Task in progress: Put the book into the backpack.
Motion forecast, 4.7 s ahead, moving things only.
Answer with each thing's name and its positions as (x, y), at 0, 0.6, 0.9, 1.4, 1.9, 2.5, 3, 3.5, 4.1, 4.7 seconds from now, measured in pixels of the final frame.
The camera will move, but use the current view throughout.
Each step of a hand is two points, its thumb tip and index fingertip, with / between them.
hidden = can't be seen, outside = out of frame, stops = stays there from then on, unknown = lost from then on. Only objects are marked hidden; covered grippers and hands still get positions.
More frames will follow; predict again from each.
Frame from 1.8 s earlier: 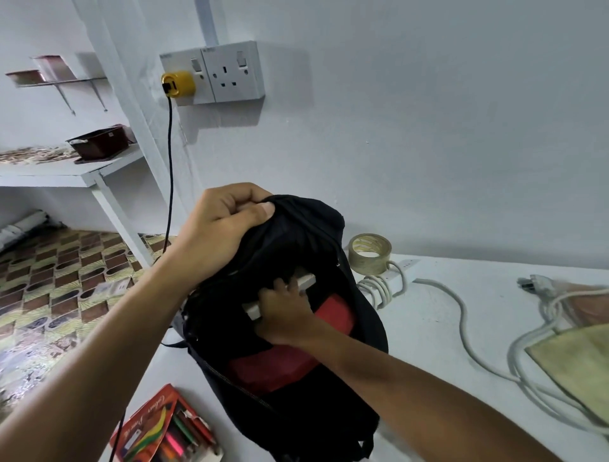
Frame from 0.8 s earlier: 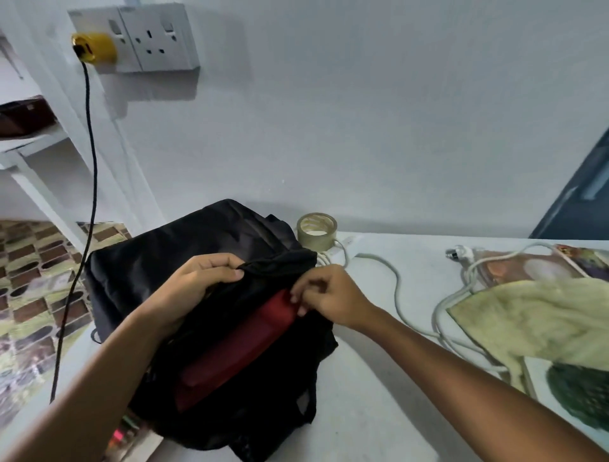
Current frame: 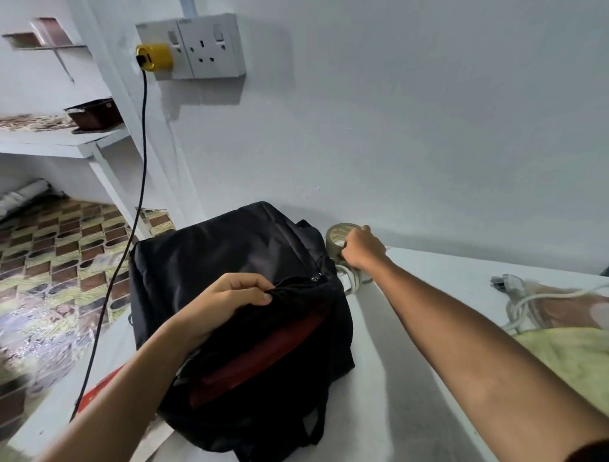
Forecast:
black backpack: (245, 324) (247, 335) (244, 336) (245, 339) (246, 339) (248, 332) (251, 327) (296, 324) (305, 326) (300, 322)
roll of clear tape: (342, 241) (360, 215) (416, 227) (462, 262) stops
white power strip with cord: (352, 277) (352, 277) (352, 277) (352, 277) (362, 281) (406, 304) (408, 273) (408, 273) (408, 273) (416, 285)
left hand: (274, 301)/(280, 301) (263, 264)/(268, 263) (258, 252)/(264, 249) (269, 274)/(274, 268) (271, 285)/(275, 283) (230, 272)/(233, 272) (181, 294)/(141, 293) (221, 284)/(220, 266) (242, 283)/(236, 265) (352, 320)/(350, 283)
right hand: (349, 249)/(351, 246) (365, 223)/(371, 233) (423, 240)/(421, 245) (430, 263)/(423, 242) (366, 293)/(352, 270) (397, 270)/(376, 277) (304, 274)/(314, 278) (362, 272)/(362, 266) (375, 297)/(378, 294) (419, 295)/(410, 285)

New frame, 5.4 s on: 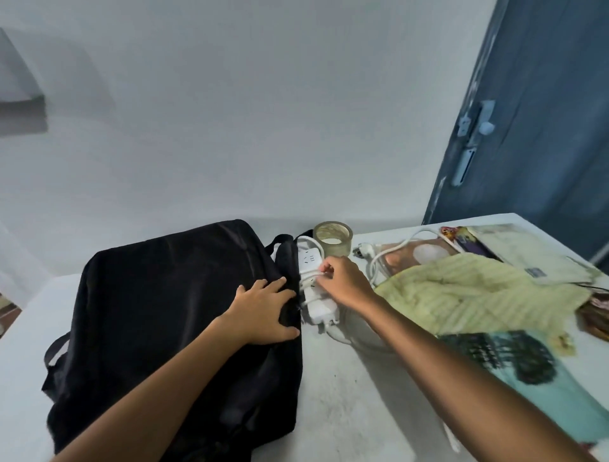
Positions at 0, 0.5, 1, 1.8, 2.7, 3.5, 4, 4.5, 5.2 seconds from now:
black backpack: (176, 338) (203, 290) (203, 290) (203, 290) (193, 346) (215, 333) (229, 326) (225, 328) (214, 330)
cream book with barcode: (528, 252) (528, 252) (528, 252) (534, 248) (385, 177) (266, 412) (194, 325) (202, 322) hidden
left hand: (300, 330)/(296, 285) (313, 309)/(321, 269) (376, 293)/(380, 269) (416, 268)/(412, 257) (210, 430)/(221, 368) unknown
right hand: (319, 278)/(320, 277) (385, 271)/(379, 267) (470, 271)/(465, 268) (544, 278)/(575, 273) (410, 172)/(418, 157) (324, 332)/(299, 304) (250, 297)/(245, 284) (244, 279)/(249, 271) (379, 330)/(359, 321)

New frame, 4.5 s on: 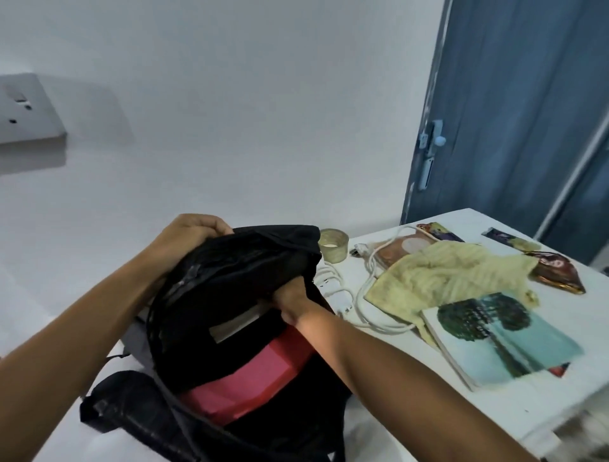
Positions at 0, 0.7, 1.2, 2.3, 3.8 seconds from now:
black backpack: (233, 348) (224, 351) (230, 351) (229, 335) (238, 354)
teal book with tree cover: (500, 335) (500, 335) (492, 344) (269, 372) (256, 318)
left hand: (216, 242)/(232, 245) (248, 290)/(257, 275) (253, 300)/(265, 283) (224, 258)/(229, 246) (222, 257)/(228, 245)
right hand: (265, 285)/(265, 279) (395, 304)/(376, 302) (464, 329)/(446, 311) (293, 303)/(284, 304) (258, 337)/(241, 327)

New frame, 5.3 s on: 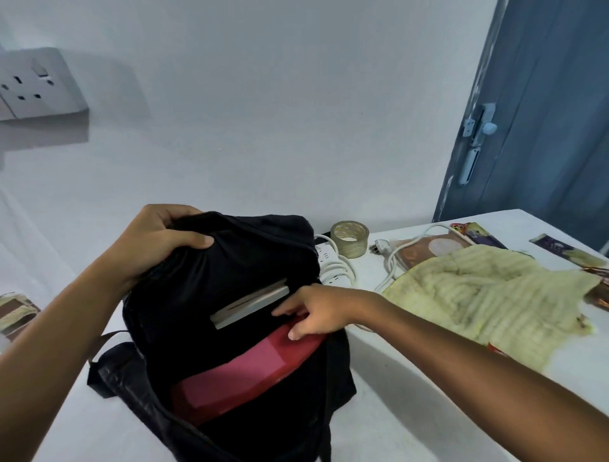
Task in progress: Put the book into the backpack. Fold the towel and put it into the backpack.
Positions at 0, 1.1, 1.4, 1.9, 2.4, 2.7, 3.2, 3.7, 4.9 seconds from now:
black backpack: (233, 338) (327, 259) stops
yellow checked towel: (490, 300) (490, 300) (479, 310) (486, 310) (497, 271) (493, 237) (461, 204) (464, 197) (576, 87)
left hand: (215, 247)/(219, 229) (387, 245)/(385, 244) (453, 261)/(449, 251) (456, 253)/(462, 245) (442, 207)/(451, 198) (421, 178)/(426, 171) (376, 159)/(377, 148) (378, 158)/(372, 149) (355, 47)/(367, 43)
right hand: (289, 335)/(270, 312) (444, 265)/(439, 265) (550, 305)/(551, 306) (558, 320)/(563, 306) (567, 245)/(564, 235) (566, 199)/(576, 185) (535, 153)/(538, 152) (535, 134)/(552, 130) outside

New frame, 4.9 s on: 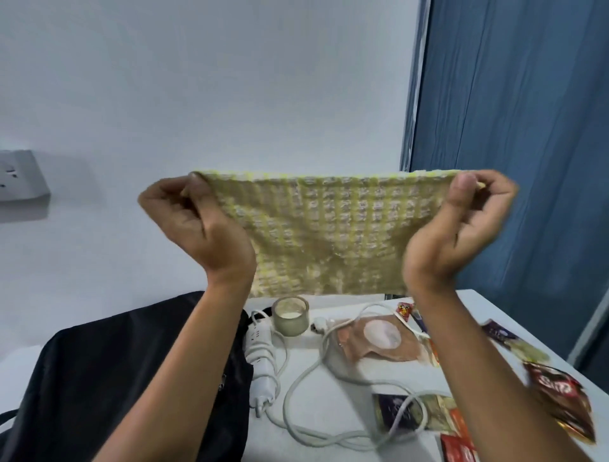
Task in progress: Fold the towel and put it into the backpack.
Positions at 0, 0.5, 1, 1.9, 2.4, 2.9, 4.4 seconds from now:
black backpack: (124, 381) (124, 381) (124, 381) (124, 381) (124, 381) (124, 381) outside
yellow checked towel: (328, 231) (321, 249) (315, 262) (297, 299) (293, 301) (280, 305) (140, 392)

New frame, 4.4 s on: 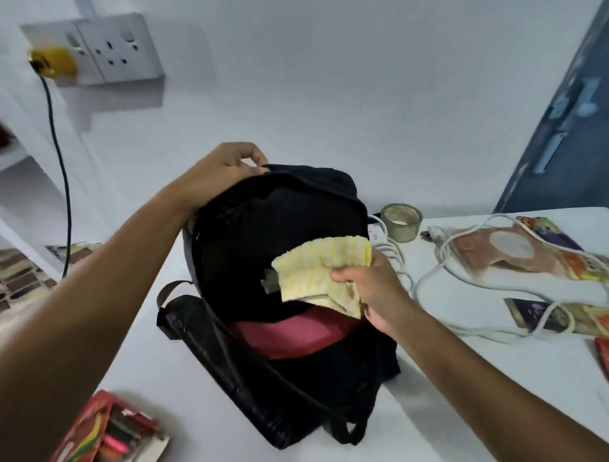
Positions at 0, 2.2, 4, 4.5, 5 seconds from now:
black backpack: (281, 300) (215, 153) hidden hidden (288, 317)
roll of clear tape: (401, 222) (401, 222) (404, 219) (357, 195) (290, 302)
left hand: (267, 171)/(265, 176) (271, 132)/(268, 138) unknown
right hand: (330, 278)/(322, 258) (272, 256)/(284, 256) (405, 234)/(399, 220) (367, 202)/(372, 205) (294, 309)/(305, 304)

